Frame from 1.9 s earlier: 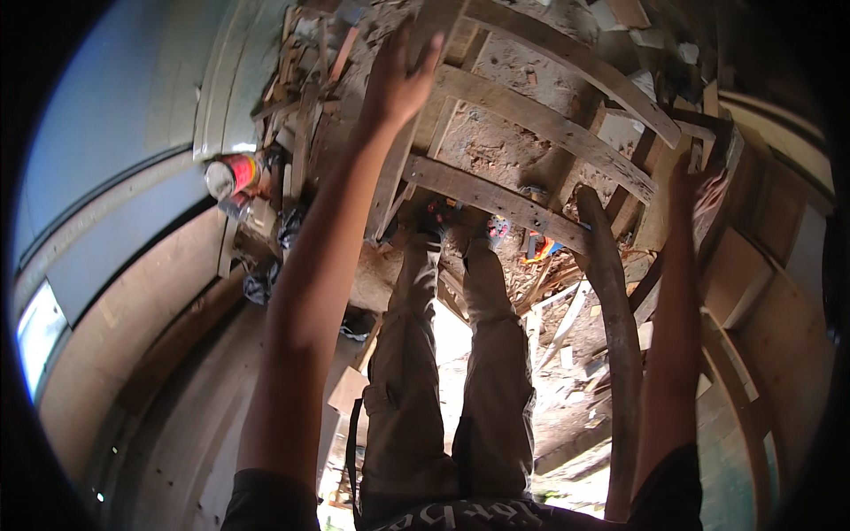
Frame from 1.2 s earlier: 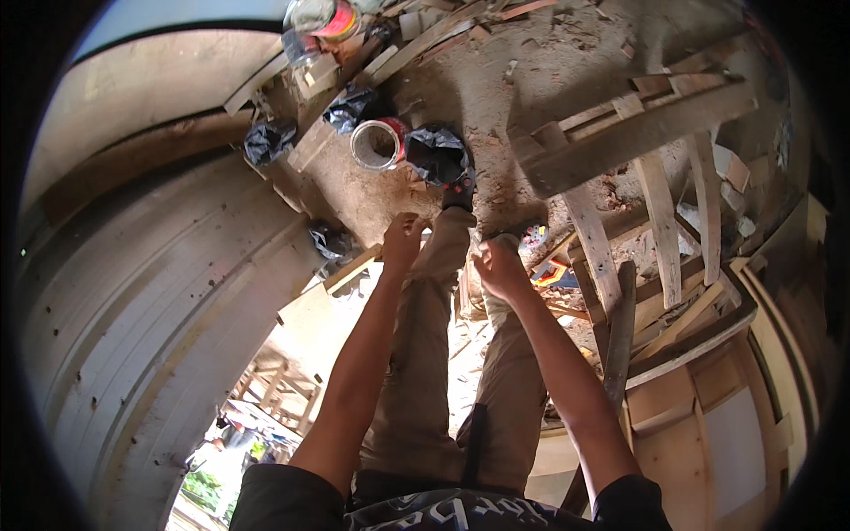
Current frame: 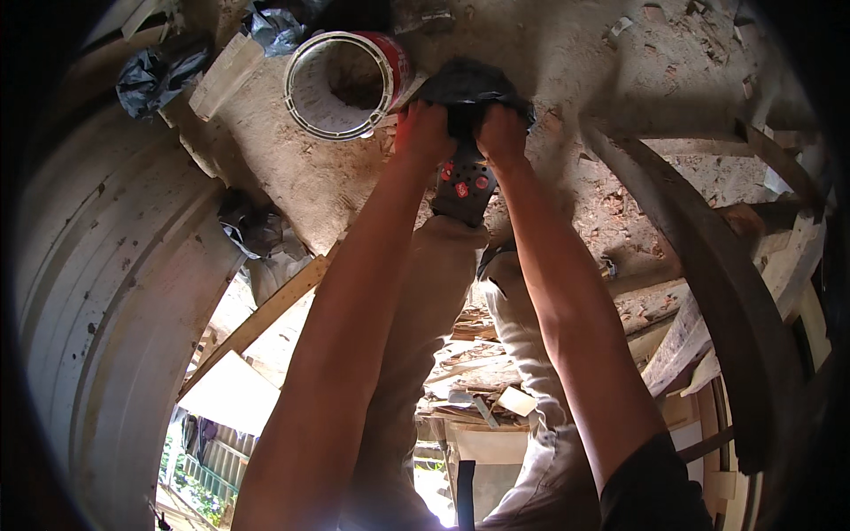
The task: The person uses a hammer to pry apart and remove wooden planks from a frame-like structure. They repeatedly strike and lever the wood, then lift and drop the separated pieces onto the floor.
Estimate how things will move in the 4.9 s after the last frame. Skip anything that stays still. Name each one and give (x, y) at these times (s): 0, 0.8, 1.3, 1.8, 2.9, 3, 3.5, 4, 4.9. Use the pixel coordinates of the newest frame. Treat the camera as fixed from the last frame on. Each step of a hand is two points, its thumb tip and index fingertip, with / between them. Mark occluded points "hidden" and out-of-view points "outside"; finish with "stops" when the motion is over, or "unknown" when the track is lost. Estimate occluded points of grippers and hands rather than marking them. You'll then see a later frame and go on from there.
claw hammer with wooden handle: hidden hidden hidden hidden (722, 447) (742, 450) (757, 417) (760, 403) (769, 374)
wooden frame with cross slats: (737, 279) (737, 279) (737, 279) (737, 279) (737, 279) (737, 279) (737, 279) (717, 321) (725, 321)
left hand: (453, 142)/(442, 112) (572, 296)/(557, 279) (583, 318)/(566, 307) (646, 388)/(651, 354) (783, 364)/(779, 351) (775, 360)/(771, 345) (748, 339)/(746, 332) (740, 331)/(739, 325) (739, 335)/(737, 330)
right hand: (473, 117)/(484, 118) (572, 313)/(543, 307) (548, 301)/(538, 299) (556, 262)/(560, 267) (717, 458)/(715, 447) (738, 449)/(738, 439) (748, 431)/(749, 417) (747, 422)/(750, 409) (763, 390)/(755, 395)

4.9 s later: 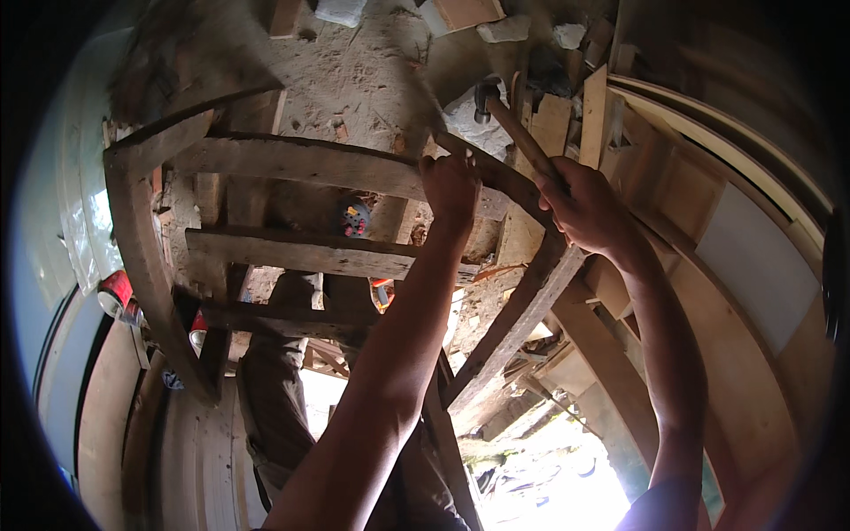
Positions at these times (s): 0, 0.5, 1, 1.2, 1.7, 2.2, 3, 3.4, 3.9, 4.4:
claw hammer with wooden handle: (526, 143) (504, 134) (498, 147) (496, 152) (493, 157) (484, 155) (489, 162) stops
left hand: (469, 158)/(465, 157) (474, 159)/(431, 127) (472, 159)/(427, 137) (473, 158)/(427, 137) (473, 158)/(426, 139) (476, 160)/(429, 139) (84, 167)/(62, 163) (122, 155)/(127, 172) (111, 148)/(138, 180) (110, 144)/(138, 188)
right hand: (537, 177)/(547, 190) (530, 157)/(547, 160) (532, 171)/(549, 174) (530, 175)/(546, 179) (523, 178)/(542, 180) (521, 183)/(537, 180) (525, 197)/(540, 192) (524, 202)/(535, 193) (516, 208)/(527, 195) (520, 202)/(532, 194)

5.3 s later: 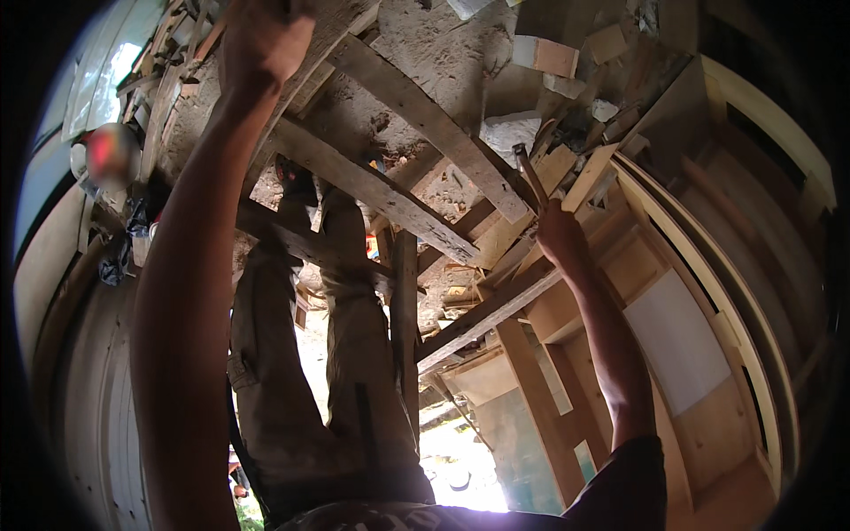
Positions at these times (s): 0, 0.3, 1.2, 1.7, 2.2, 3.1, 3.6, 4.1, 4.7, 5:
claw hammer with wooden handle: (534, 181) (541, 169) (533, 162) (532, 175) (522, 165) (523, 186) (546, 170) (524, 169) (528, 174) (514, 162)
left hand: outside/(282, 27) outside/(287, 22) outside/(294, 24) outside/(300, 17) outside/(298, 21) outside/(296, 14) outside/(295, 18) outside/(304, 14) stops
right hand: (539, 208)/(549, 205) (540, 203)/(545, 199) (531, 189)/(539, 202) (533, 204)/(542, 208) (527, 196)/(537, 202) (529, 202)/(538, 207) (539, 197)/(546, 207) (535, 195)/(544, 212) (533, 199)/(545, 211) (528, 200)/(542, 213)

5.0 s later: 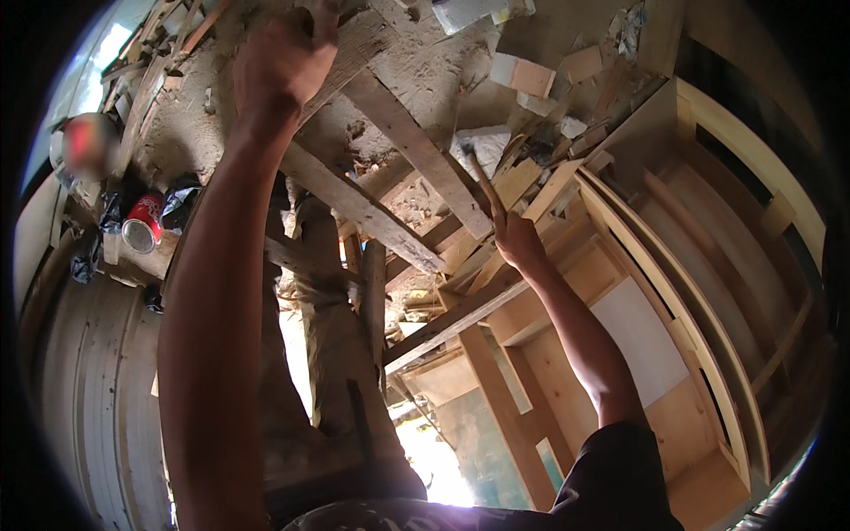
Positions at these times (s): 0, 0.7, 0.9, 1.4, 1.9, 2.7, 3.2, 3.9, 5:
claw hammer with wooden handle: (485, 183) (560, 216) (566, 243) (558, 257) (560, 257) (559, 255) (562, 262) (560, 260) (497, 198)
wooden frame with cross slats: (364, 210) (384, 211) (389, 219) (402, 225) (399, 223) (404, 214) (387, 206) (421, 205) (372, 204)
left hand: outside/(308, 34) (329, 2)/(303, 20) (321, 5)/(305, 5) outside/(273, 17) (304, 4)/(269, 25) (270, 23)/(261, 18) (273, 15)/(260, 19) (256, 25)/(265, 8) (297, 26)/(295, 18)
right hand: (496, 219)/(507, 231) (547, 239)/(549, 252) (546, 257)/(542, 265) (539, 260)/(528, 265) (537, 260)/(527, 267) (524, 241)/(527, 269) (523, 247)/(526, 273) (523, 249)/(527, 272) (509, 222)/(513, 215)

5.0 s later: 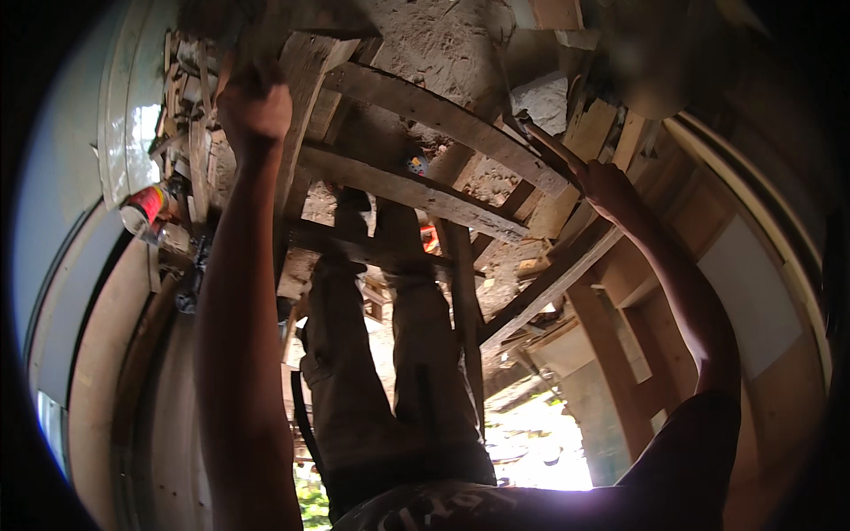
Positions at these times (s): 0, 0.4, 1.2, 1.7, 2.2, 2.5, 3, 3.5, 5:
claw hammer with wooden handle: (558, 149) (586, 141) (569, 148) (573, 136) (569, 144) (575, 162) (544, 129) (574, 156) (636, 178)
wooden frame with cross slats: (414, 190) (402, 199) (402, 200) (400, 204) (400, 199) (395, 204) (397, 209) (400, 212) (441, 204)
left hand: (271, 67)/(266, 61) (273, 44)/(275, 72) (270, 46)/(281, 66) (273, 44)/(281, 66) (278, 44)/(290, 69) (278, 44)/(287, 70) (280, 39)/(295, 58) (284, 39)/(298, 59) (281, 57)/(272, 60)
right hand: (577, 172)/(581, 163) (606, 162)/(613, 158) (594, 168)/(608, 167) (597, 170)/(611, 168) (595, 167)/(607, 165) (594, 173)/(606, 170) (566, 154)/(585, 156) (591, 166)/(605, 164) (607, 210)/(617, 207)

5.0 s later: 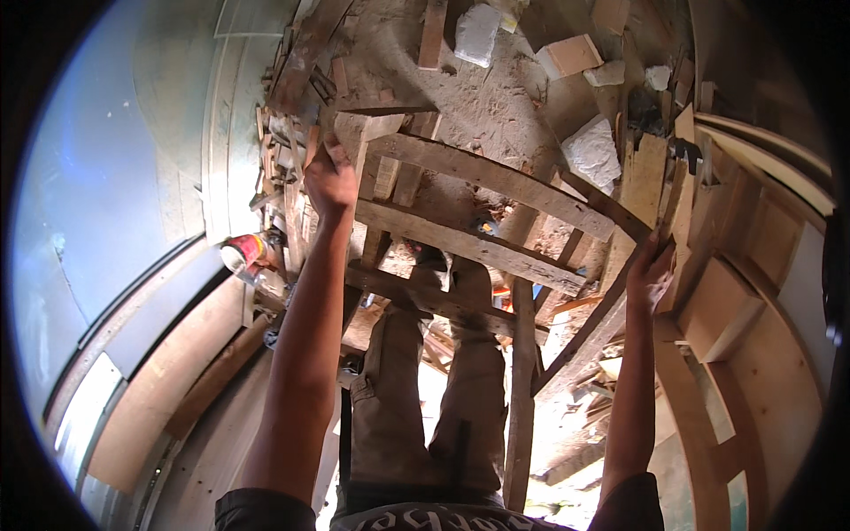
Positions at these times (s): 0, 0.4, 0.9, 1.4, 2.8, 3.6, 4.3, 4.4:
claw hammer with wooden handle: (673, 196) (668, 199) (669, 197) (664, 201) (669, 207) (663, 211) (665, 222) (659, 222)
wooden frame with cross slats: (471, 244) (493, 241) (497, 241) (494, 231) (496, 223) (488, 219) (485, 240) (487, 243)
left hand: (333, 134)/(332, 136) (324, 137)/(326, 143) (321, 142)/(317, 142) (309, 158)/(308, 156) (321, 156)/(319, 153) (322, 153)/(325, 152) (328, 138)/(324, 135) (329, 135)/(321, 133)

